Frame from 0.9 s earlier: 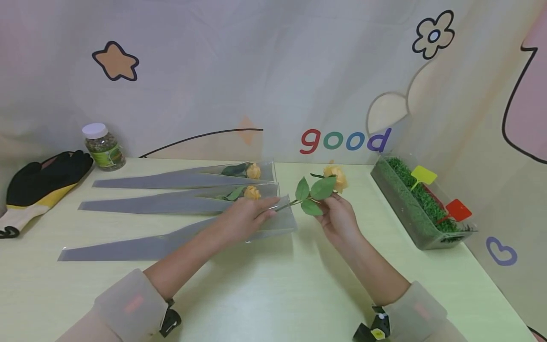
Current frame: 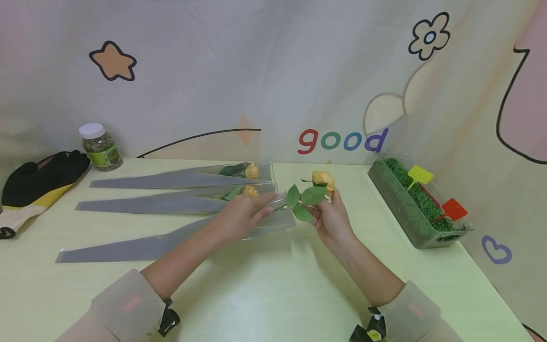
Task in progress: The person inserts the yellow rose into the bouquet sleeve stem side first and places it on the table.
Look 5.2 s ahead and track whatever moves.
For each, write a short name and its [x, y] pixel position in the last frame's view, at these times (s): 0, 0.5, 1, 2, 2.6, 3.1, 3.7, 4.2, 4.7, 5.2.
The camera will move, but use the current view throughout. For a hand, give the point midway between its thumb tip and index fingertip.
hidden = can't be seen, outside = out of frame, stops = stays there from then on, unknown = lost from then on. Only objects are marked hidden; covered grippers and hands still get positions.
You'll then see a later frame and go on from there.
yellow rose with leafy stem: [307, 199] [300, 199] [292, 202] [284, 205] [282, 205] [279, 206] [275, 208] [267, 213] hidden hidden
right hand: [315, 186] [308, 190] [307, 189] [300, 199] [298, 201] [292, 207] [286, 208] [285, 204] [283, 199] [280, 202]

